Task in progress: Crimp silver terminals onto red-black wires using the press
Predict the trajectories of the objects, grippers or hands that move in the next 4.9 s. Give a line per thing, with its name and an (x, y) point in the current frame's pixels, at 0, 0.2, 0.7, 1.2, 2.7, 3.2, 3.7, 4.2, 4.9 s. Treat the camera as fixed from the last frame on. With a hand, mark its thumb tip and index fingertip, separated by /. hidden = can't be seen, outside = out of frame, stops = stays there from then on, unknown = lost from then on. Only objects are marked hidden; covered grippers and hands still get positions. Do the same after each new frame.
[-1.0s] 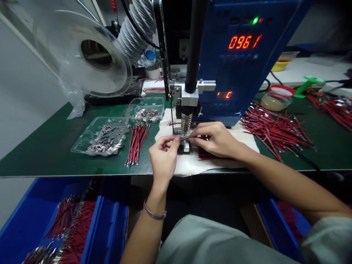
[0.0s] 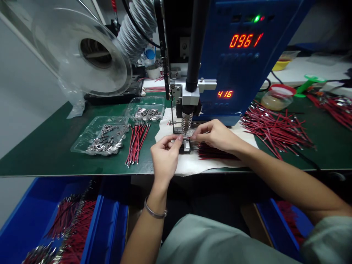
red-black wire: (198, 139) (198, 139) (200, 138) (200, 139) (200, 140) (200, 140) (180, 162) (131, 142) hidden
silver terminal: (185, 137) (185, 138) (184, 138) (182, 138) (182, 138) (183, 138) (164, 159) hidden hidden
left hand: (184, 136)/(181, 139) (183, 137)/(181, 140) (182, 138)/(179, 141) (181, 136)/(179, 140) (180, 136)/(179, 140) (179, 136)/(178, 141) (187, 167)/(191, 166) (132, 137)/(128, 143) (117, 141)/(112, 139)
right hand: (192, 137)/(193, 142) (193, 138)/(193, 141) (195, 140)/(191, 142) (194, 140)/(190, 142) (195, 140)/(190, 141) (198, 139)/(191, 140) (187, 165)/(179, 163) (213, 149)/(208, 147) (213, 146)/(210, 149)

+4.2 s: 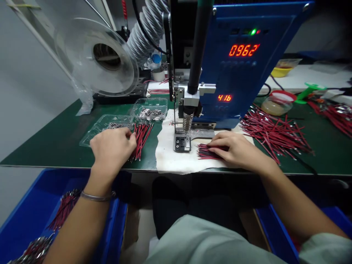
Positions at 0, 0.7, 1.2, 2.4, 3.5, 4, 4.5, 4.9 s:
silver terminal: hidden hidden (119, 128) (182, 133) (185, 135) stops
left hand: (137, 134)/(132, 140) (122, 138)/(117, 136) (121, 129)/(119, 129) (180, 132)/(179, 134) (183, 135)/(183, 134) (185, 134)/(180, 135) (183, 135)/(180, 138) (183, 135)/(180, 139)
right hand: (212, 149)/(207, 147) (212, 146)/(209, 149) (212, 147)/(210, 150) (194, 138)/(192, 139) (195, 139)/(191, 139) stops

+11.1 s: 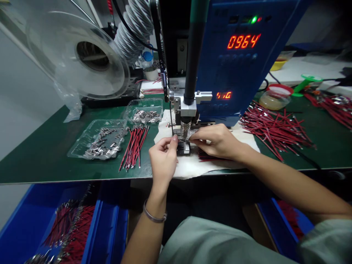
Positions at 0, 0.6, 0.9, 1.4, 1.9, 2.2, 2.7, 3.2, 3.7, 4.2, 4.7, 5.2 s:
red-black wire: (199, 141) (192, 174) (169, 172) (131, 143) hidden hidden hidden hidden hidden hidden hidden hidden
silver terminal: (181, 140) (176, 174) (151, 150) hidden hidden hidden hidden hidden hidden hidden hidden hidden
bunch of red-black wires with terminals: (134, 147) (134, 147) (134, 147) (134, 147) (136, 144) (138, 142) (139, 139) (135, 145) stops
left hand: (179, 136)/(178, 144) (193, 180)/(192, 183) (168, 172)/(168, 168) (135, 139)/(129, 143) (145, 145)/(129, 143) (140, 145)/(133, 145) (142, 141)/(135, 140) (139, 155)/(124, 151) (138, 163)/(123, 154) (126, 179)/(123, 171) (126, 175)/(123, 170) (124, 175)/(124, 169)
right hand: (195, 142)/(191, 142) (196, 177)/(185, 178) (190, 177)/(183, 170) (227, 147)/(221, 143) (218, 144)/(214, 144) (217, 144)/(212, 143) (216, 144)/(213, 144) (216, 142)/(210, 144) (214, 147)/(208, 149) (215, 148)/(210, 150) (214, 149)/(209, 150) (213, 150)/(210, 151)

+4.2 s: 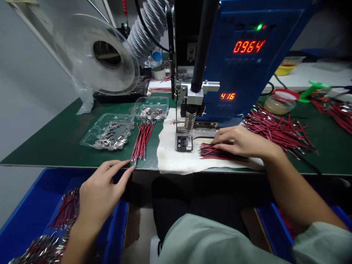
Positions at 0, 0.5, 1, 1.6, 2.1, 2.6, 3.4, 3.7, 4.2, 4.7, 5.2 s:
red-black wire: hidden hidden hidden (217, 149) (215, 138) (206, 137) stops
left hand: (132, 168)/(129, 161) (132, 164)/(129, 161) (130, 164)/(130, 159) (131, 162)/(133, 151) (110, 134)/(106, 132) (127, 130)/(124, 129) unknown
right hand: (217, 146)/(211, 148) (216, 147)/(211, 148) (214, 147)/(211, 148) (216, 149)/(213, 151) (214, 139)/(212, 140) (206, 139)/(206, 140) (195, 136)/(196, 137) stops

